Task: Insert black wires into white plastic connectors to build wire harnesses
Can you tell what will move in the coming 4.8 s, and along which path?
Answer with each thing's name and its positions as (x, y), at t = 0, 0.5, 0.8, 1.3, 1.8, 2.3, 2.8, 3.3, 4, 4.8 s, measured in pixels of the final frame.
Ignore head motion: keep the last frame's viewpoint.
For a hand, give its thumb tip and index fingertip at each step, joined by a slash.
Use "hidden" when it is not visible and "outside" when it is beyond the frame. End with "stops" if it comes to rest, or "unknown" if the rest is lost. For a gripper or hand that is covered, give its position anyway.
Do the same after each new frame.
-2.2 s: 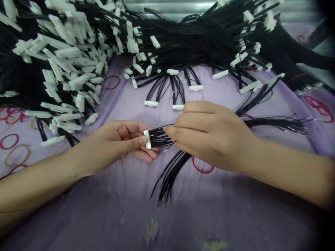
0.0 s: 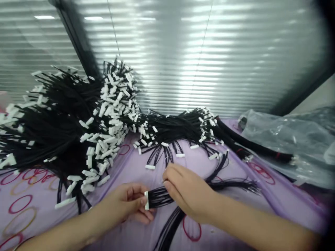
thick black wire harness with white connector: (158, 197) (155, 197) (154, 198) (153, 198) (154, 198) (153, 201) (154, 201) (167, 199) (153, 201) hidden
bunch of loose black wires: (177, 218) (177, 218) (177, 218) (177, 218) (177, 218) (177, 218) (177, 218) (186, 206) (169, 229) (169, 229)
right hand: (164, 184)/(164, 186) (160, 192)/(160, 196) (158, 192)/(160, 197) (156, 193)/(159, 197) (157, 192)/(159, 197) (158, 194)/(159, 198) (156, 195)/(158, 198) (157, 237)/outside (161, 198)/(163, 203) unknown

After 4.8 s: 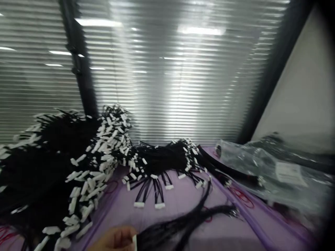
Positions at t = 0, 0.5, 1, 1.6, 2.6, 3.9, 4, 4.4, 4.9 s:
thick black wire harness with white connector: hidden hidden hidden (148, 232) (148, 236) stops
bunch of loose black wires: (189, 230) (189, 230) (200, 235) outside outside stops

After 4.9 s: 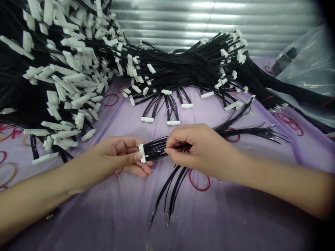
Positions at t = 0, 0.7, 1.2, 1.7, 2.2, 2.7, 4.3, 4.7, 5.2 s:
thick black wire harness with white connector: (155, 149) (151, 150) (147, 152) (149, 153) (152, 155) (150, 156) (145, 149) (149, 149) (150, 151)
left hand: (150, 156)/(152, 157) (150, 155)/(151, 159) (150, 159)/(151, 159) (151, 157)/(150, 159) (149, 165)/(149, 162) (148, 167)/(142, 165) (145, 151)/(144, 145) (150, 150)/(150, 148) (152, 151)/(151, 148)
right hand: (172, 152)/(173, 156) (160, 155)/(163, 159) (157, 161)/(158, 159) (157, 157)/(155, 162) (160, 162)/(155, 164) (156, 163)/(154, 167) (147, 150)/(147, 145) (159, 147)/(159, 151) (155, 151)/(155, 149)

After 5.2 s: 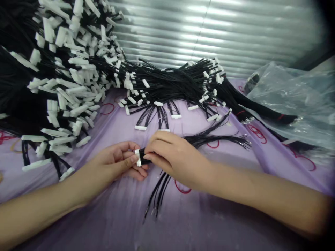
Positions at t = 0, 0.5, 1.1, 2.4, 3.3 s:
thick black wire harness with white connector: (143, 156) (147, 151) (145, 156) (156, 151) (142, 160)
bunch of loose black wires: (164, 179) (164, 179) (164, 179) (180, 160) (160, 185)
right hand: (148, 156)/(148, 154) (163, 161)/(160, 165) (149, 158)/(154, 163) (157, 197)/(159, 202) (147, 161)/(149, 165)

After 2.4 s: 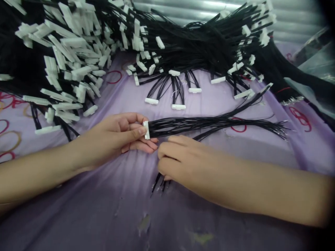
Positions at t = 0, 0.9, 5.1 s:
thick black wire harness with white connector: (169, 126) (152, 134) hidden
bunch of loose black wires: (196, 139) (260, 181) (260, 181)
right hand: (167, 174)/(168, 179) (158, 136)/(160, 141) unknown

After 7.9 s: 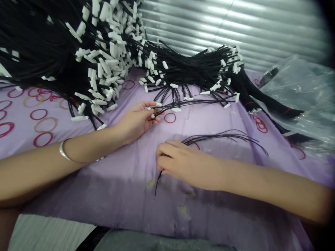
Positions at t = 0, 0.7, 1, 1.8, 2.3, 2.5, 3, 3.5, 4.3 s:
thin black wire harness with white connectors: (188, 102) (200, 106) (204, 112) (201, 118) (202, 118) (202, 118) (202, 118) (204, 117) (209, 116)
bunch of loose black wires: (199, 138) (188, 144) stops
left hand: (157, 112)/(159, 106) (167, 113)/(164, 113) (171, 122)/(170, 122) (172, 128)/(172, 127) (174, 128)/(175, 127) (173, 128)/(175, 127) (173, 129)/(176, 127) (173, 130)/(177, 129) (174, 130)/(175, 130)
right hand: (163, 168)/(164, 168) (190, 132)/(185, 135) (188, 126)/(188, 130) (194, 126)/(193, 133) (194, 127)/(195, 135) (196, 127)/(193, 135) (192, 125)/(191, 132) (183, 131)/(181, 133) (186, 124)/(179, 123)

